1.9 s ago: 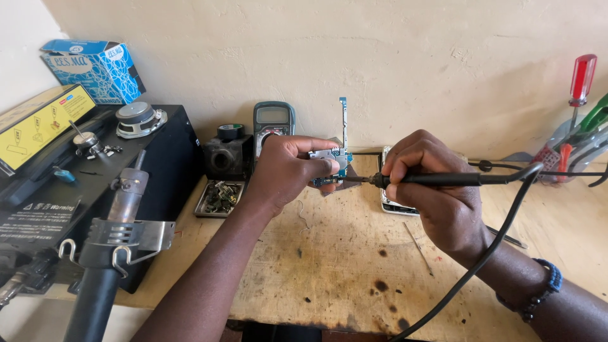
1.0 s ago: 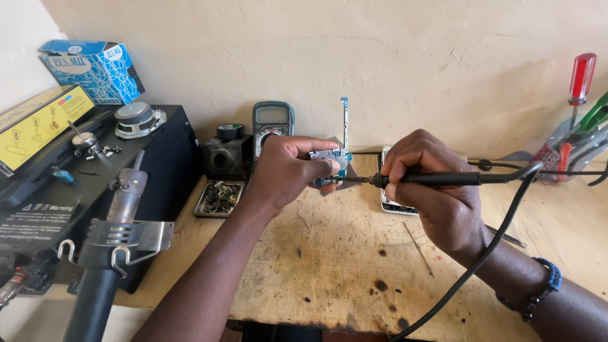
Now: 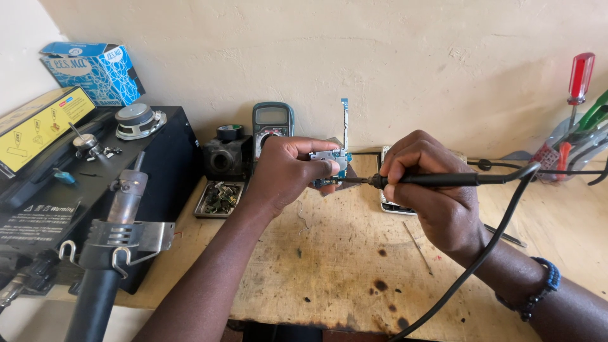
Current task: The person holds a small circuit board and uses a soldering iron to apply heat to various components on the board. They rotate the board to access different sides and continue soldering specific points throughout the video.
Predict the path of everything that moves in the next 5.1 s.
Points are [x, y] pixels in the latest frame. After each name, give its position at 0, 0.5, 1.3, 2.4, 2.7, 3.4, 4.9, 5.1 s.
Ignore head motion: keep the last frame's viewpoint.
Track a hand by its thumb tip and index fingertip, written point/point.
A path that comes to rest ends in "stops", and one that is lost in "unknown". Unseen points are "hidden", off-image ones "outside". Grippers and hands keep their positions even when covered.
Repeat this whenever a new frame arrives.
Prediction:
small blue circuit board: [333, 164] [329, 156] [331, 154] [341, 169] [347, 178] stops
black corded soldering iron: [425, 180] [455, 170] [447, 158] [430, 148] [418, 156] stops
left hand: [339, 167]/[341, 146] [333, 157]/[336, 141] [335, 157]/[337, 139] [343, 169]/[347, 152] [349, 178]/[354, 163] [350, 178]/[354, 162] [351, 182]/[353, 165] [351, 183]/[353, 166]
right hand: [389, 188]/[396, 188] [409, 177]/[420, 173] [411, 163]/[420, 161] [400, 151]/[407, 151] [384, 158]/[386, 161] stops

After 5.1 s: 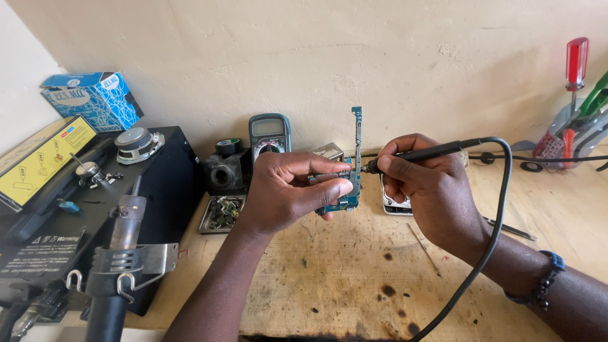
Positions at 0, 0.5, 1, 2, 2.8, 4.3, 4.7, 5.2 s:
small blue circuit board: [343, 186] [345, 188] [349, 191] [329, 172] stops
black corded soldering iron: [415, 155] [416, 155] [415, 155] [443, 162] [421, 183] stops
left hand: [347, 189]/[348, 173] [346, 189]/[348, 174] [352, 195]/[353, 179] [330, 163]/[332, 162] [332, 164]/[333, 161] stops
right hand: [381, 159]/[384, 161] [381, 159]/[384, 161] [381, 159]/[383, 162] [408, 174]/[413, 166] [391, 189]/[393, 191] [387, 188]/[389, 187] [388, 189]/[389, 188] [391, 194]/[392, 195]

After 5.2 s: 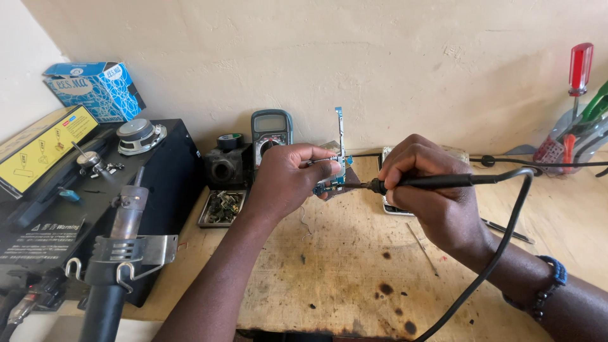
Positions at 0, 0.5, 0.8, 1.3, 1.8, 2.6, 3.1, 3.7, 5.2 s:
black corded soldering iron: [420, 182] [421, 186] [422, 185] [422, 186] [421, 186] [421, 187] [422, 187] [449, 152] [426, 153]
right hand: [393, 192]/[394, 193] [394, 198]/[395, 198] [394, 198]/[394, 198] [392, 200]/[394, 198] [392, 201]/[394, 198] [392, 202]/[394, 198] [392, 201]/[393, 200] [416, 160]/[419, 155] [404, 162]/[402, 152]

